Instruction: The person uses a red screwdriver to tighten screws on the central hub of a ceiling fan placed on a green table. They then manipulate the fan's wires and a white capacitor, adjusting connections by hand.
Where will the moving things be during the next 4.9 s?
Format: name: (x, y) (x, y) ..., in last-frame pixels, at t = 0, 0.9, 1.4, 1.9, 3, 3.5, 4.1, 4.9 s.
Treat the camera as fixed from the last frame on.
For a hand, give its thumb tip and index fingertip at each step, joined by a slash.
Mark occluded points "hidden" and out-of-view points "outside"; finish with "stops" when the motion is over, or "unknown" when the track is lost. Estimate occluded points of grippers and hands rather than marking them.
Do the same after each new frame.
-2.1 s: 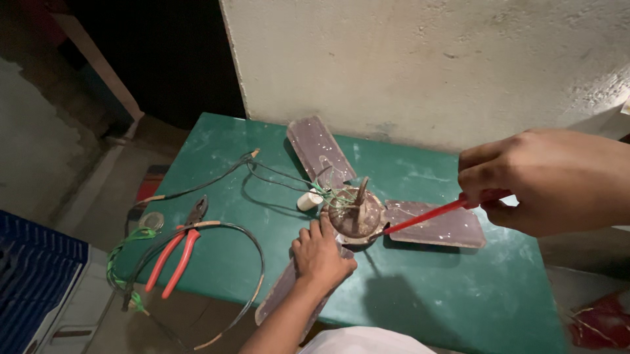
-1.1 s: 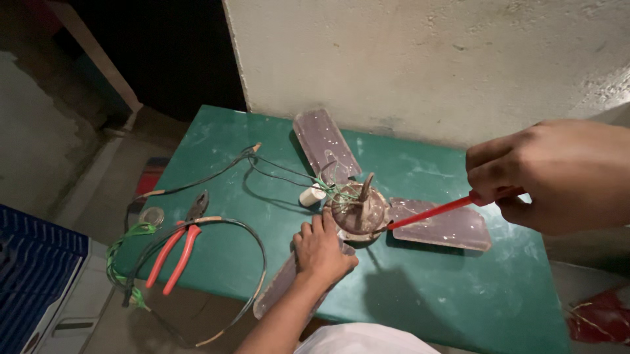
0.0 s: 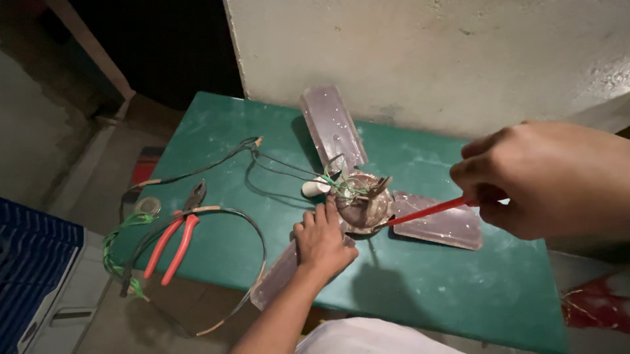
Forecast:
red screwdriver: (449, 205) (461, 206) (441, 213) (450, 205) (463, 209) (453, 205) stops
right hand: (497, 205)/(486, 199) (500, 200)/(506, 201) (495, 214)/(462, 207) (487, 198)/(492, 198) (518, 213)/(504, 207) (498, 210)/(478, 202) (502, 203)/(482, 200) (501, 205)/(481, 199)

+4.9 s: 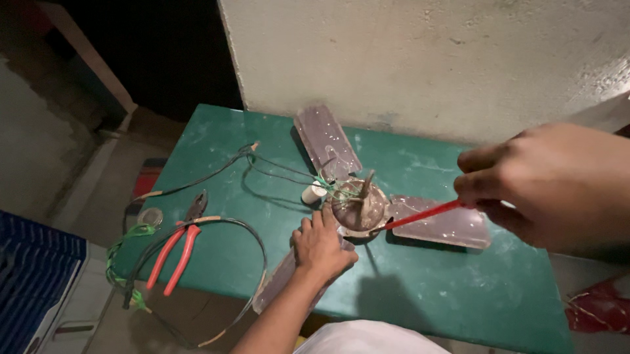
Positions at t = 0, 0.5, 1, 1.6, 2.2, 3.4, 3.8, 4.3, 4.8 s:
red screwdriver: (446, 207) (449, 216) (539, 197) (458, 220) (459, 228) stops
brown three-blade ceiling fan: (360, 207) (360, 207) (360, 206) (352, 205) (354, 209) (347, 212) stops
white cylindrical capacitor: (314, 193) (314, 193) (314, 193) (314, 193) (314, 193) (305, 229) stops
black taped cable with green wire ends: (252, 148) (252, 148) (252, 148) (252, 148) (252, 148) (237, 217) (242, 212) (249, 214) (255, 232)
left hand: (352, 255)/(323, 202) (350, 254)/(325, 201) (365, 254)/(329, 210) (383, 253)/(344, 228) (303, 248)/(282, 209) (305, 244)/(304, 219) (311, 238)/(306, 226) (330, 252)/(326, 254) (329, 254)/(330, 266)
right hand: (489, 206)/(470, 201) (485, 213)/(479, 209) (580, 227)/(584, 225) (470, 250)/(480, 250) (421, 266)/(422, 261) (357, 254)/(348, 255) (344, 255)/(336, 259) (341, 256)/(336, 262) (344, 255)/(338, 256)

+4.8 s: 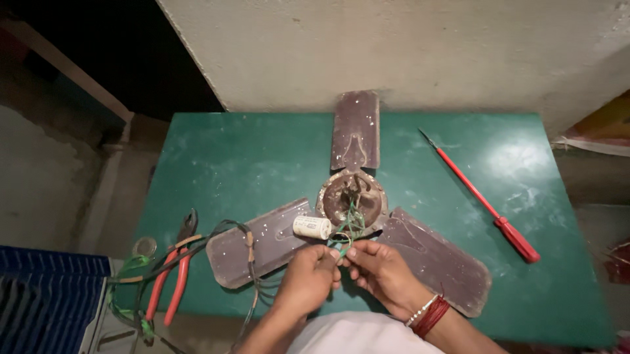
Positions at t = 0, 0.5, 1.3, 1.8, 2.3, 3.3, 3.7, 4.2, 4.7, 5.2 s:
black taped cable with green wire ends: (250, 246) (247, 251) (228, 233) (222, 230) (238, 251) (222, 257) (222, 257) (220, 266) (223, 264) (232, 249)
left hand: (336, 254)/(339, 265) (344, 268)/(345, 266) (323, 244)/(310, 235) (337, 261)/(330, 254) (332, 252)/(342, 268) (341, 266)/(341, 264) (340, 269)/(342, 268) (335, 263)/(331, 260) (334, 261)/(332, 258) (343, 259)/(342, 267)
right hand: (352, 252)/(346, 254) (355, 259)/(349, 257) (362, 261)/(356, 252) (353, 256)/(348, 253) (354, 252)/(348, 252) (352, 253)/(346, 256) (355, 252)/(349, 257) (347, 255)/(339, 264) (356, 255)/(347, 255) (348, 253)/(345, 261)

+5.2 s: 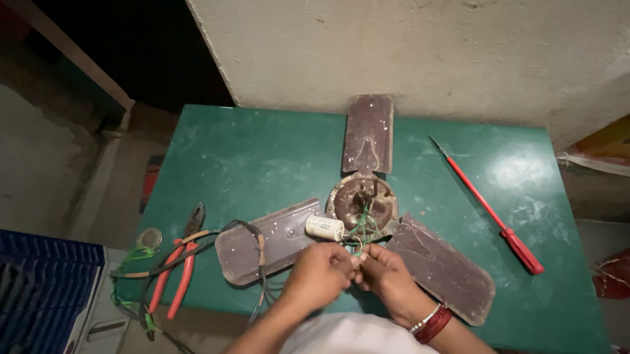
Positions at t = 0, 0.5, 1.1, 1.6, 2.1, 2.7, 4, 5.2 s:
black taped cable with green wire ends: (261, 249) (262, 251) (259, 252) (249, 241) (253, 246) (250, 248) (235, 263) (226, 270)
left hand: (355, 261)/(353, 269) (344, 258)/(348, 266) (347, 257)/(347, 261) (355, 252)/(347, 261) (354, 249)/(354, 254) (345, 247)/(345, 252) (345, 248)/(351, 251) (340, 251)/(348, 253)
right hand: (360, 256)/(356, 264) (362, 264)/(357, 263) (358, 274)/(357, 270) (349, 270)/(350, 270) (350, 263)/(347, 268) (350, 267)/(349, 262) (351, 263)/(346, 262) (345, 256)/(342, 252)

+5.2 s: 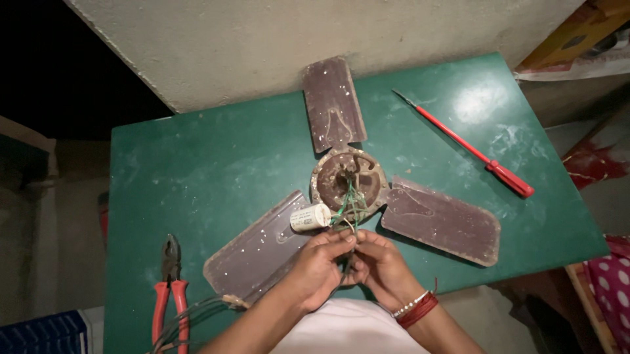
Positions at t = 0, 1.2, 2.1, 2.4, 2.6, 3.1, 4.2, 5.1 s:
black taped cable with green wire ends: (236, 301) (234, 316) (241, 320) (239, 321) (243, 319) (246, 315) (249, 318) (259, 326)
left hand: (351, 239)/(360, 239) (345, 248)/(344, 245) (359, 263)/(365, 258) (366, 267)/(374, 262) (370, 272)/(381, 267) (352, 247)/(353, 236) (363, 254)/(363, 237) (373, 253)/(374, 249)
right hand: (357, 242)/(352, 239) (354, 252)/(352, 259) (370, 264)/(370, 255) (378, 272)/(378, 261) (380, 270)/(381, 260) (402, 290)/(400, 286) (375, 253)/(371, 237) (380, 237)/(378, 238)

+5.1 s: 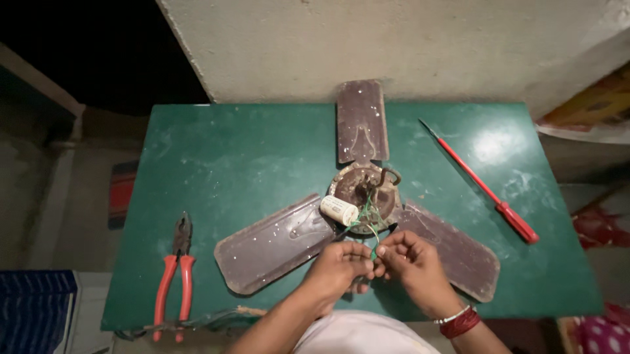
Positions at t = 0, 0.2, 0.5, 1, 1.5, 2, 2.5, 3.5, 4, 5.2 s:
black taped cable with green wire ends: (251, 311) (254, 316) (259, 315) (264, 317) (262, 316) (263, 314) (265, 320) (263, 322) (261, 321) (261, 316)
left hand: (371, 263)/(373, 260) (372, 261)/(372, 253) (369, 259)/(371, 250) (377, 260)/(379, 252) (376, 258)/(374, 244) (378, 261)/(377, 249) (389, 236)/(388, 239) (384, 237)/(388, 241) (381, 237)/(381, 241) (370, 282)/(366, 276)
right hand: (381, 249)/(379, 250) (381, 259)/(382, 248) (384, 264)/(383, 254) (388, 248)/(392, 247) (418, 223)/(405, 230) (390, 249)/(393, 243) (396, 253)/(395, 249) (393, 246)/(394, 254) (405, 248)/(393, 252) (384, 265)/(391, 262)

